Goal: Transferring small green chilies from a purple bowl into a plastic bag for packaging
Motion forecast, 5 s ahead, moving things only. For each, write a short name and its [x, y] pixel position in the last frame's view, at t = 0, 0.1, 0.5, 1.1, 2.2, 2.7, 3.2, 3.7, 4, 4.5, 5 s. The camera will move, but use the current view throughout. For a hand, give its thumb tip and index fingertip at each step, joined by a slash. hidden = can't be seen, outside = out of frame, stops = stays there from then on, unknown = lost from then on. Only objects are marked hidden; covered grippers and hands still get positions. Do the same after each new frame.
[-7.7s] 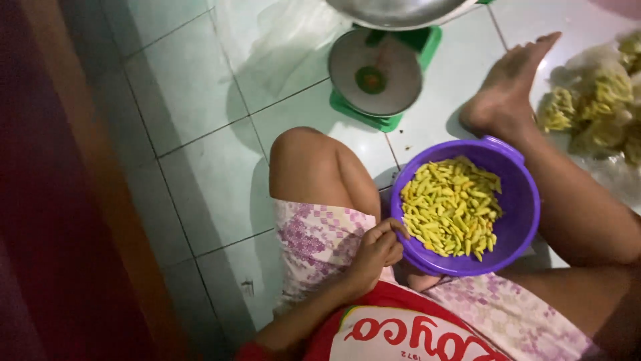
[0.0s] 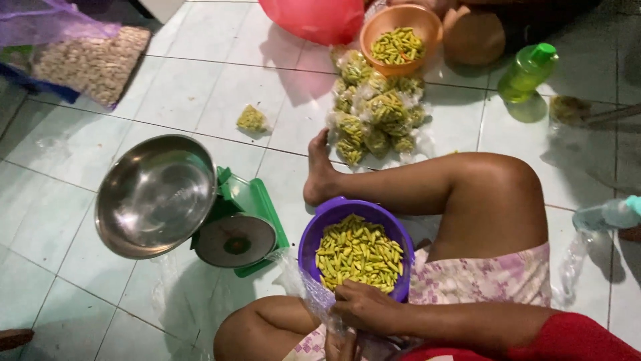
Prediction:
clear plastic bag: [311, 291] [313, 288] [304, 275] [318, 290] [311, 314] [306, 299] [317, 307] [309, 302] [308, 299] [314, 297] [316, 300]
right hand: [338, 310]/[333, 310] [342, 309]/[338, 308] [336, 321]/[330, 318] [335, 303]/[324, 300] [318, 316]/[312, 319] [314, 316]/[305, 315] [325, 300]/[315, 294] [348, 330]/[347, 331] [346, 324]/[325, 307] [346, 271]/[337, 268] [339, 271]/[323, 242]

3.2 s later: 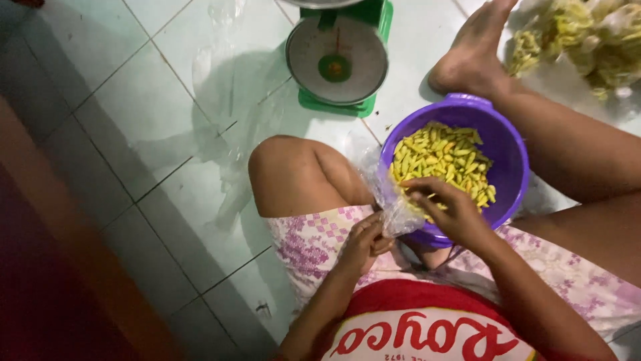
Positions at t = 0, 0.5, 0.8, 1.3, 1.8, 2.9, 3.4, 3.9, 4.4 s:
clear plastic bag: [388, 196] [382, 186] [381, 182] [381, 183] [386, 188] [388, 192] [376, 187] [391, 180] [394, 177]
left hand: [385, 226]/[390, 222] [388, 222]/[392, 220] [392, 226]/[393, 223] [391, 227]/[393, 217] [395, 229]/[400, 215] [391, 218]/[393, 213] [380, 215]/[376, 222] [404, 208]/[408, 205] [414, 204]/[420, 203]
right hand: [414, 199]/[406, 186] [408, 236]/[407, 236] [413, 231]/[401, 203] [439, 184]/[430, 175] [413, 176]/[422, 137] [469, 199]/[458, 179] [500, 193]/[474, 173] [446, 217]/[440, 203] [459, 203]/[442, 191]

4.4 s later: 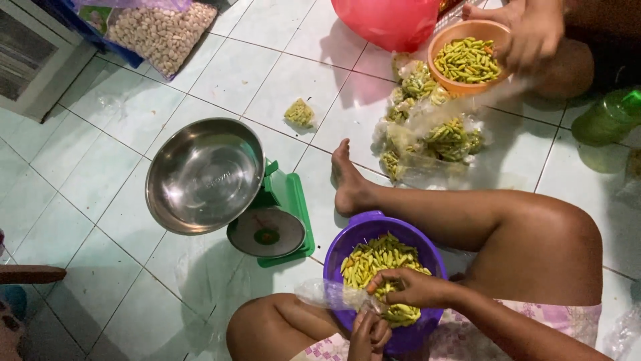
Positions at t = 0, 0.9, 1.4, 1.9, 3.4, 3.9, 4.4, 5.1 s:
clear plastic bag: [339, 296] [352, 284] [364, 286] [351, 276] [346, 272] [343, 272] [339, 273] [326, 263]
left hand: [375, 308]/[380, 304] [383, 310]/[383, 304] [379, 317]/[366, 322] [366, 315]/[351, 334] [354, 311]/[348, 319] [355, 314]/[342, 331] [355, 313]/[355, 311] [353, 307]/[353, 308]
right hand: [386, 299]/[369, 294] [398, 299]/[361, 276] [378, 222]/[369, 212] [383, 247]/[368, 236] [517, 204]/[504, 191] [360, 148]/[356, 137] [375, 250]/[368, 245] [237, 286]/[224, 285]

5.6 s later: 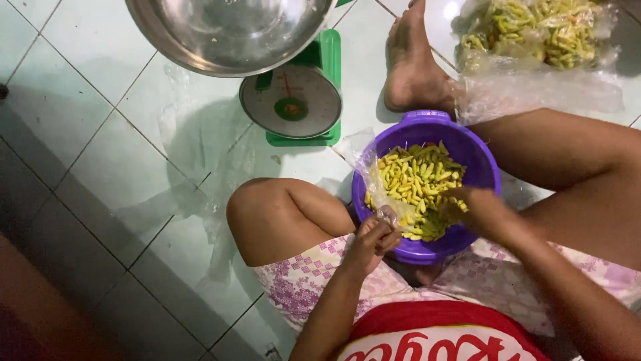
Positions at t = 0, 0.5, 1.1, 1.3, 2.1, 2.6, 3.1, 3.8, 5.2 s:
clear plastic bag: [376, 180] [380, 183] [389, 179] [395, 175] [396, 177] [393, 180] [410, 181] [405, 180] [405, 204]
left hand: [395, 227]/[393, 228] [396, 226]/[388, 235] [409, 218]/[399, 224] [416, 219]/[402, 227] [415, 216]/[415, 219] [418, 224]/[401, 231] [412, 221]/[394, 229] [419, 222]/[414, 219] [435, 251]/[430, 253]
right hand: [448, 207]/[444, 195] [419, 222]/[414, 202] [436, 216]/[424, 198] [441, 213]/[432, 195] [436, 216]/[435, 204] [432, 218]/[420, 210] [436, 192]/[429, 186] [442, 206]/[431, 189] [428, 177]/[417, 167]

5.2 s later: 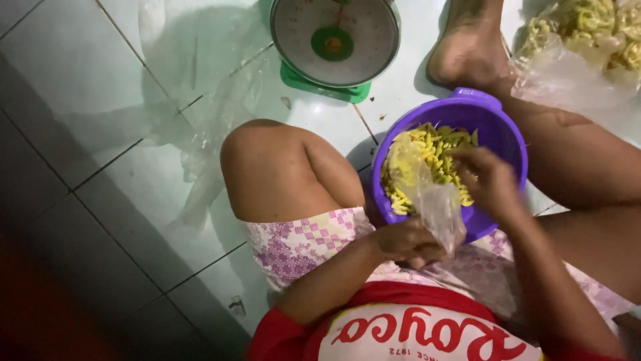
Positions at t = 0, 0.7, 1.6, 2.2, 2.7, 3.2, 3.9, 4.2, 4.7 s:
clear plastic bag: [426, 191] [444, 179] [431, 178] [439, 187] [442, 178] [445, 177] [438, 183] [441, 184] [432, 177]
handful of green chilies: hidden [509, 201] [498, 212] [480, 225] hidden hidden hidden hidden hidden
left hand: [446, 246]/[440, 247] [437, 206]/[438, 212] [442, 217]/[448, 216] [454, 228]/[461, 218] [441, 223]/[457, 198] [449, 225]/[452, 213] [434, 220]/[441, 212] [435, 215]/[441, 220] [439, 214]/[442, 205]
right hand: [456, 167]/[447, 155] [501, 207]/[492, 188] [489, 220]/[474, 203] [474, 226]/[456, 207] [482, 221]/[472, 192] [487, 216]/[473, 190] [456, 218]/[445, 204] [477, 210]/[475, 195] [476, 204]/[458, 184]

